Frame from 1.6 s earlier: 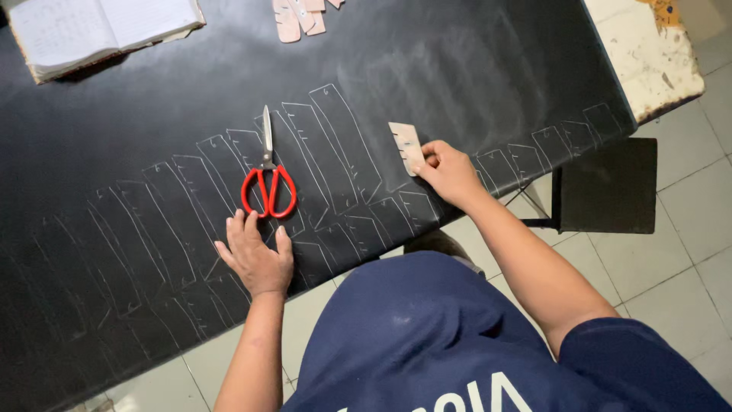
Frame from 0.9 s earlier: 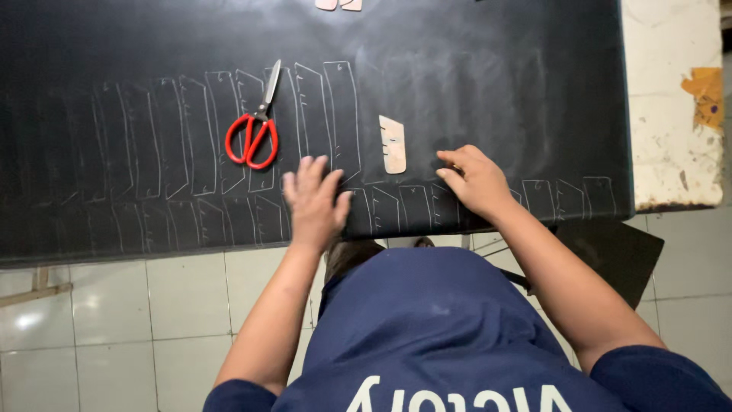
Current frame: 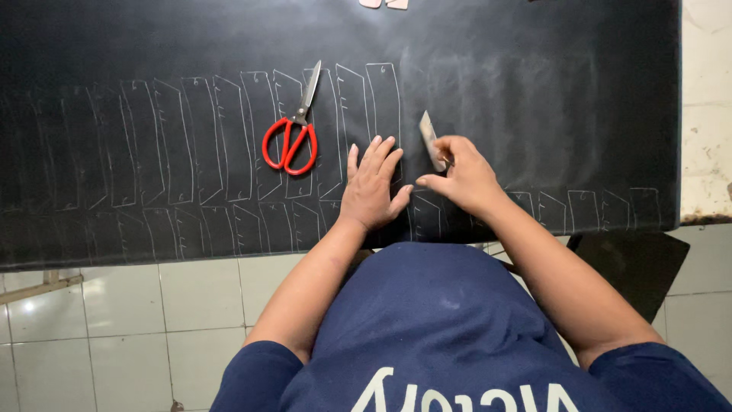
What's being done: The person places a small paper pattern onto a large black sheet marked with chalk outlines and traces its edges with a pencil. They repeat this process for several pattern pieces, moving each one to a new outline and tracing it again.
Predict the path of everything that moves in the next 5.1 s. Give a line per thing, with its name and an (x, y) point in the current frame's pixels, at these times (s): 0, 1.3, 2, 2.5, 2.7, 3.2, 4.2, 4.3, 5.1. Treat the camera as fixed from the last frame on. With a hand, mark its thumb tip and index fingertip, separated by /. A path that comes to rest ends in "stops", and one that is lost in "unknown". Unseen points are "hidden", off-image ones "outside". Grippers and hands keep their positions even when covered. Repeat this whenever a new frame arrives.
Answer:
small notched paper pattern: (431, 141) outside outside hidden hidden hidden hidden hidden hidden
small notched paper pattern: (369, 3) outside (462, 91) (425, 158) (424, 158) stops
left hand: (409, 189)/(397, 150) (399, 177)/(394, 140) (397, 174)/(392, 138) (403, 177)/(407, 151) (402, 176)/(410, 151) (404, 174)/(410, 147) (410, 181)/(407, 149) stops
right hand: (428, 179)/(445, 147) (367, 13)/outside (491, 111)/(488, 102) (440, 173)/(439, 151) (437, 177)/(436, 154) stops

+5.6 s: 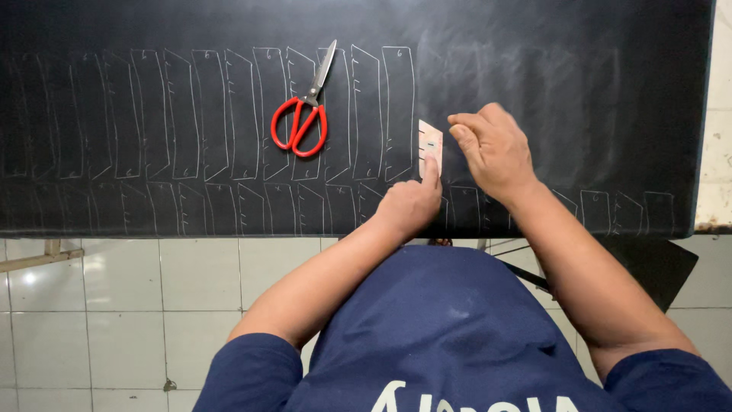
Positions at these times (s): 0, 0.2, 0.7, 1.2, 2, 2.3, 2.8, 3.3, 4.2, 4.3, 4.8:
thin yellow pencil: hidden (429, 145) (425, 149) (427, 139) (430, 116) (430, 113) (428, 113) (453, 137) (427, 177) (447, 156) (441, 146)
left hand: (433, 185)/(428, 158) (432, 192)/(428, 159) (435, 193)/(427, 162) (437, 190)/(430, 161) (437, 187)/(434, 165) (431, 182)/(436, 163) (424, 177)/(433, 168) (420, 172)/(428, 162) (422, 169)/(419, 170) stops
right hand: (457, 133)/(456, 125) (429, 148)/(431, 148) (421, 152)/(426, 152) (423, 143)/(426, 143) (428, 121)/(431, 120) (427, 112)/(433, 111) (426, 112)/(431, 110) (455, 138)/(458, 134) (431, 175)/(435, 170) (445, 157)/(448, 155) (444, 147)/(446, 143)

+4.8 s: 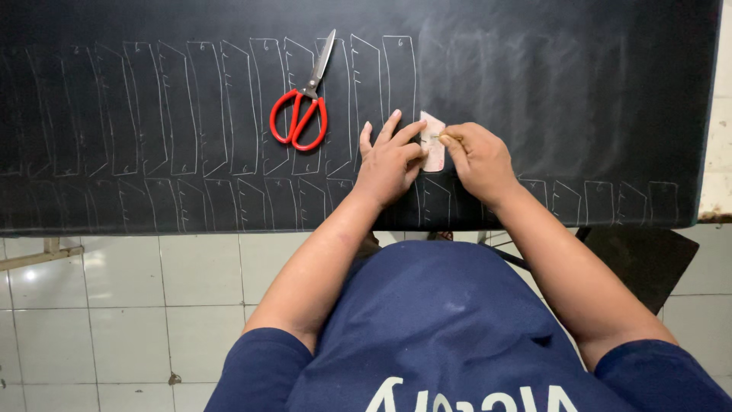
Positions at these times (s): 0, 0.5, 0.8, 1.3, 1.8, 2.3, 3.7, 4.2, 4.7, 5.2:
small notched paper pattern: (432, 142) (431, 139) (450, 139) (463, 143) stops
thin yellow pencil: (443, 136) (449, 157) (464, 154) hidden hidden hidden (459, 139) (465, 120) (485, 111) (485, 124)
left hand: (418, 164)/(420, 162) (426, 151)/(419, 137) (441, 147)/(436, 136) (435, 168)/(444, 151) (434, 168)/(449, 150) (434, 170)/(449, 148) (461, 188)/(458, 154) (459, 186)/(465, 166) stops
right hand: (446, 137)/(447, 133) (439, 163)/(439, 146) (455, 155)/(454, 153) (475, 157)/(478, 139) (471, 161)/(473, 140) (471, 161)/(472, 140) (455, 141)/(461, 147) (466, 118)/(468, 115) (485, 110)/(491, 107) (489, 123)/(493, 120)

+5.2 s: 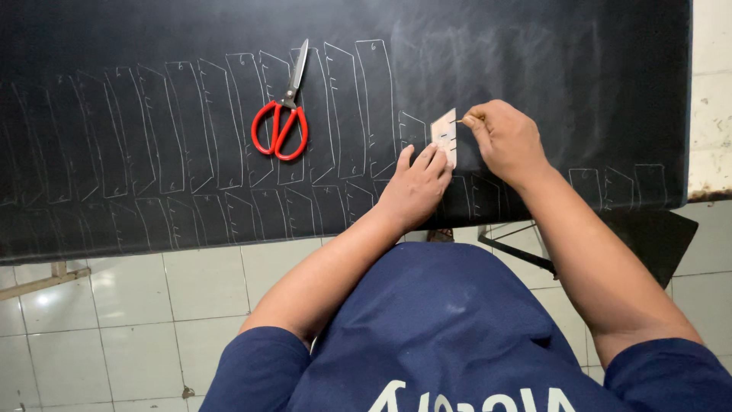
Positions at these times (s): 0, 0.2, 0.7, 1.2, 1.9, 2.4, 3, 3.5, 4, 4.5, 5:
small notched paper pattern: (445, 138) (445, 139) (444, 138) (446, 139) (445, 138) (445, 139) (444, 138) (467, 136) stops
thin yellow pencil: (463, 120) (462, 137) (464, 149) (469, 153) (441, 166) (461, 135) (461, 131) (480, 138) (499, 145) (503, 151) (493, 147)
left hand: (440, 183)/(449, 162) (439, 183)/(449, 162) (435, 174)/(445, 163) (430, 165)/(438, 161) (428, 160)/(435, 161) (434, 164)/(436, 162) (435, 172)/(437, 162) (448, 148)/(446, 140) (448, 162)/(458, 142) stops
right hand: (466, 119)/(471, 116) (464, 133)/(468, 130) (467, 148)/(469, 144) (471, 157)/(474, 153) (440, 167)/(443, 163) (464, 132)/(467, 132) (464, 137)/(459, 135) (471, 146)/(470, 144) (482, 152)/(482, 130) stops

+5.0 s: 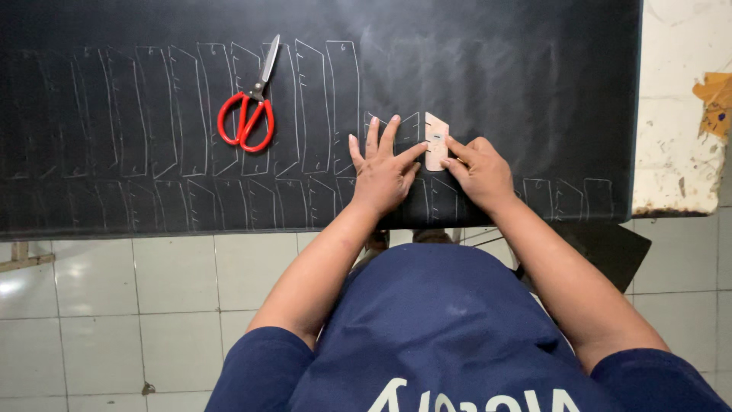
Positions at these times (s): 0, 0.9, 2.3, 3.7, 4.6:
thin yellow pencil: (456, 153) (437, 142) (434, 118) (437, 175) (462, 140)
left hand: (417, 167)/(425, 147) (445, 184)/(430, 153) (442, 175)/(441, 170) (425, 166)/(427, 163) (420, 168)/(426, 160)
right hand: (445, 161)/(446, 139) (429, 151)/(431, 148) (436, 119)/(438, 115) (437, 178)/(439, 174) (464, 141)/(457, 141)

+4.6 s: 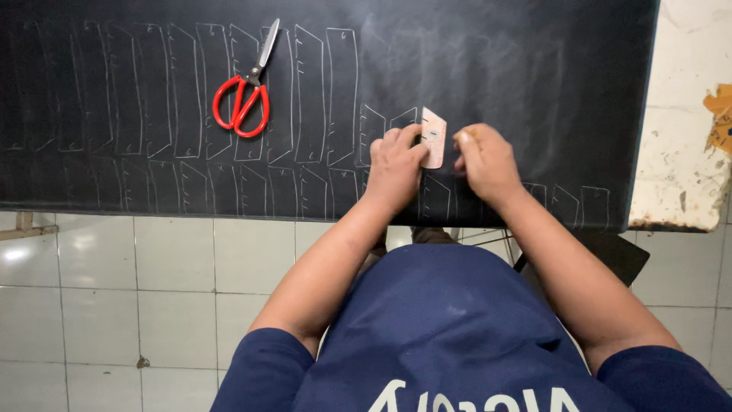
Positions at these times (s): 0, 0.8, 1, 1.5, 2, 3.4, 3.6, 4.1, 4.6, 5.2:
small notched paper pattern: (433, 138) (463, 142) stops
thin yellow pencil: (461, 137) (488, 156) (489, 162) hidden hidden (458, 138) (463, 120) (487, 109) (482, 124) (483, 140)
left hand: (416, 164)/(423, 155) (449, 166)/(451, 144) (448, 167)/(451, 145) (448, 166)/(450, 146) (447, 167)/(451, 147) (462, 182)/(455, 152) (460, 184)/(455, 157) (462, 183)/(462, 167) (460, 183)/(460, 169) (454, 181)/(463, 162)
right hand: (463, 139)/(455, 139) (470, 154)/(476, 152) (474, 160)/(474, 152) (473, 164)/(473, 154) (473, 165)/(473, 154) (453, 142)/(457, 143) (460, 123)/(464, 121) (488, 103)/(492, 103) (482, 120)/(484, 118) (487, 139)/(489, 135)

